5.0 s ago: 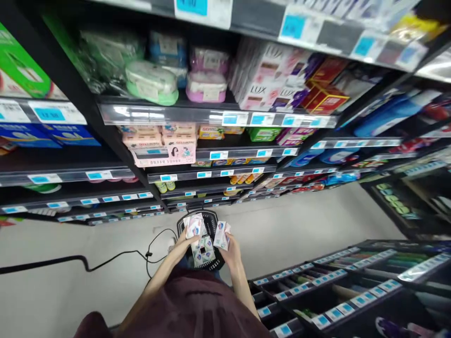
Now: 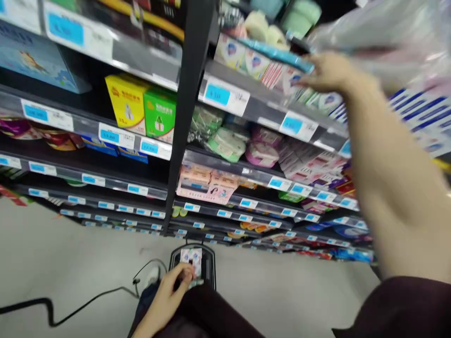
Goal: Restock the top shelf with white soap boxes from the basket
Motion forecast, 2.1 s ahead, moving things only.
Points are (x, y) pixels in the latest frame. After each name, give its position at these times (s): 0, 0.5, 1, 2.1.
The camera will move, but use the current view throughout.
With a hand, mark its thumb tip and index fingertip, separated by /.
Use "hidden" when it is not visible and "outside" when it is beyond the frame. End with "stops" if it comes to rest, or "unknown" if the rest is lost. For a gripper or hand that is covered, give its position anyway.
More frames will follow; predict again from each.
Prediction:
left hand: (192, 271)/(194, 277) (195, 294)/(199, 296) (187, 294)/(189, 293) (186, 295)/(189, 289)

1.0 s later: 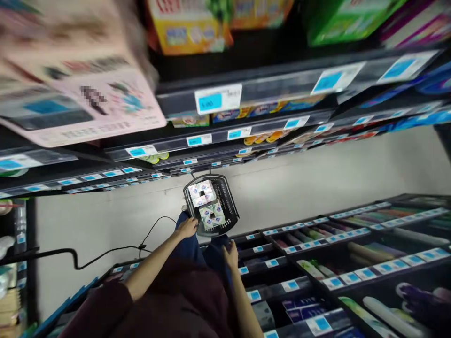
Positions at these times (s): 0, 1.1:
left hand: (195, 227)/(198, 225) (203, 220)/(205, 214)
right hand: (224, 245)/(227, 241) (221, 209)/(228, 204)

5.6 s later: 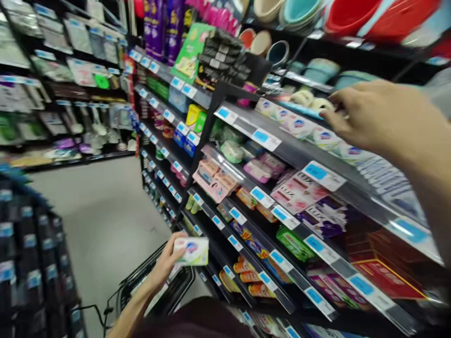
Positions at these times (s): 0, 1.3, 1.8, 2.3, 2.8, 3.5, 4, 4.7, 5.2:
white and green soap box: (191, 251) (346, 144) (318, 136) hidden hidden hidden hidden hidden hidden
white and green soap box: hidden hidden hidden hidden (138, 293) (139, 287) (138, 315) (138, 303) (131, 309)
white and green soap box: hidden hidden hidden hidden (149, 297) (150, 294) (151, 294) (150, 289) (142, 288)
right hand: (313, 115)/(327, 111) (334, 148)/(343, 137) (319, 130)/(333, 127) unknown

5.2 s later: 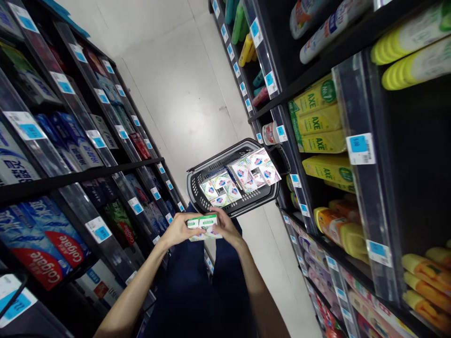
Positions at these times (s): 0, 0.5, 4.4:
white and green soap box: (194, 226) (166, 230) hidden
white and green soap box: (209, 225) (171, 224) hidden
left hand: (206, 230)/(205, 220) (180, 232)/(180, 222) unknown
right hand: (210, 223)/(211, 209) (212, 176)/(218, 187) unknown

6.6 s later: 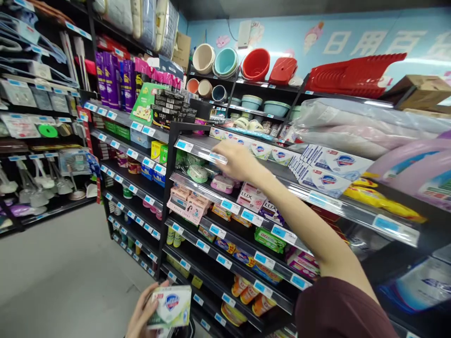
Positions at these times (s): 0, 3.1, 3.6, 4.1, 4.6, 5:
white and pink soap box: hidden outside outside outside (160, 334) outside
left hand: (161, 293)/(158, 283) outside outside outside outside outside
right hand: (214, 161)/(212, 156) (168, 317)/(155, 306) outside outside/(170, 319) outside/(163, 326) outside

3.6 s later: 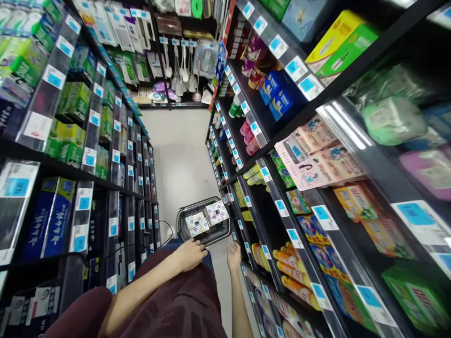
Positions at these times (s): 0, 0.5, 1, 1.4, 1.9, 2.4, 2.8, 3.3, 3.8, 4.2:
white and pink soap box: (214, 218) (214, 218) (214, 213) (190, 225) (181, 236) (179, 242) (175, 229) (184, 218) (203, 211) (205, 208)
white and pink soap box: hidden hidden hidden (213, 206) (213, 206) (212, 204) (195, 214) (218, 223) (243, 242) (264, 241)
left hand: (201, 260)/(202, 256) (182, 248)/(186, 248) (192, 248)/(197, 248) (193, 224)/(187, 223) (187, 232)/(181, 233) (185, 239)/(180, 238) (181, 226)/(176, 224) (196, 219)/(195, 208) (211, 218)/(206, 194) (204, 210)/(205, 193)
right hand: (233, 244)/(229, 244) (214, 219)/(223, 215) (211, 215)/(216, 211) (191, 232)/(197, 228) (222, 204)/(219, 205) (215, 203)/(215, 206) (199, 227)/(200, 224) (216, 217)/(228, 202) (227, 222)/(237, 211) (250, 220)/(251, 212)

